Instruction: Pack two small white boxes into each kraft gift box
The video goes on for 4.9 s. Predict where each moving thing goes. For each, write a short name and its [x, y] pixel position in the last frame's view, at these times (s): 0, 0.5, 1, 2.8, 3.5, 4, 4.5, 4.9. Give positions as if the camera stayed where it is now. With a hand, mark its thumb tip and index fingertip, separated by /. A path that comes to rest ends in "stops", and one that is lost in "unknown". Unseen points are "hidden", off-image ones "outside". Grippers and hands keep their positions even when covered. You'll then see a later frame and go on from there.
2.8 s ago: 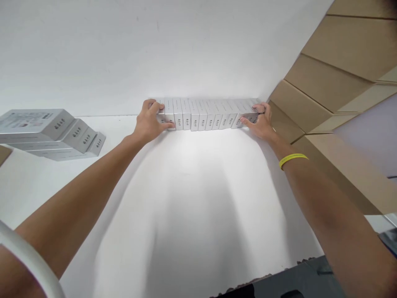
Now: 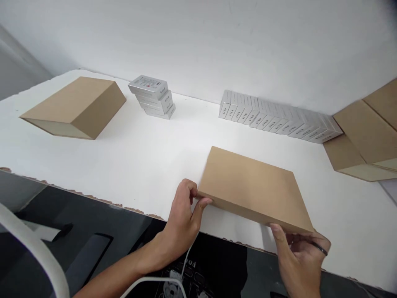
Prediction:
kraft gift box: [254, 187] [241, 161] [240, 157] [250, 182] [245, 170] stops
small white box: [148, 86] [148, 86] [148, 86] [148, 86] [148, 86] [165, 101] [226, 174] [218, 178]
left hand: [203, 193]/[196, 199] [203, 224]/[201, 235] [232, 120]/[226, 124] [207, 195]/[197, 203] [154, 115]/[143, 78] [167, 116]/[164, 96] [223, 174]/[245, 176] [223, 148]/[220, 145]
right hand: [273, 224]/[301, 237] [303, 217]/[318, 200] [238, 220]/[235, 214] [274, 216]/[285, 216] [268, 228]/[288, 208] unknown

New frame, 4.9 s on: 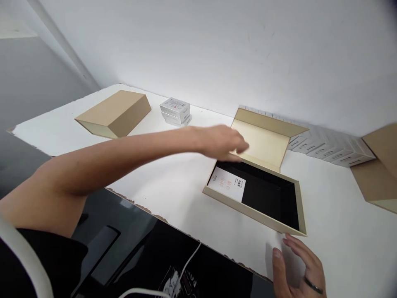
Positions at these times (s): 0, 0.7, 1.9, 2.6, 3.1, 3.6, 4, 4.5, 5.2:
small white box: [175, 106] hidden [231, 186] [228, 189] stops
small white box: [176, 114] [176, 114] [176, 114] hidden hidden [177, 110] [221, 129] [241, 187] [269, 208]
right hand: [273, 251]/[285, 240] [270, 241]/[275, 235] [277, 245]/[284, 240] [273, 240]/[307, 231] unknown

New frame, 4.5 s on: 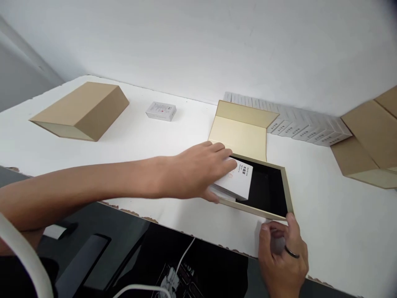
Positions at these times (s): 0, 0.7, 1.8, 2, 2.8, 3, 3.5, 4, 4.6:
small white box: [231, 178] [259, 195] [262, 197] [262, 197] [262, 197] hidden hidden hidden hidden
small white box: [161, 111] [161, 111] [158, 116] [168, 124] [242, 187] [267, 198] [268, 194] [266, 194] [264, 194]
left hand: [220, 200]/[223, 176] [271, 227]/[265, 199] [168, 126]/[156, 113] unknown
right hand: [264, 223]/[292, 214] [283, 235]/[317, 242] [273, 224]/[289, 231] [274, 224]/[287, 229] [298, 243]/[313, 244] [301, 249]/[317, 247] [248, 217]/[245, 192] [247, 213]/[252, 200] [245, 215]/[252, 204]

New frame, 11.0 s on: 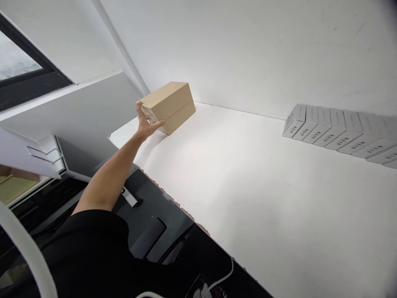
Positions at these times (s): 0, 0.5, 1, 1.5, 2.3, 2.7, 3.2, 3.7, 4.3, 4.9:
bunch of four small white boxes: hidden hidden hidden [321, 122] [304, 115] [317, 115] [278, 171] [243, 220] [251, 235] [251, 234]

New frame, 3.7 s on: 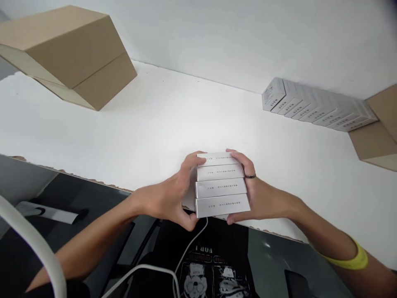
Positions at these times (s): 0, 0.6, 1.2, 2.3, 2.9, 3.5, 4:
bunch of four small white boxes: [221, 185] [231, 195] [230, 195] [160, 97] [158, 91] [170, 97] [170, 96]
left hand: [193, 218]/[209, 160] [219, 228]/[220, 168] [221, 226]/[207, 158] [142, 212]/[141, 208] [142, 209]/[140, 207] [142, 211]/[141, 209] [135, 166]/[125, 157]
right hand: [228, 221]/[234, 150] [232, 219]/[243, 165] [235, 218]/[244, 167] [158, 123]/[140, 92] [160, 115]/[132, 84] [172, 112]/[184, 89] [182, 110]/[185, 93]

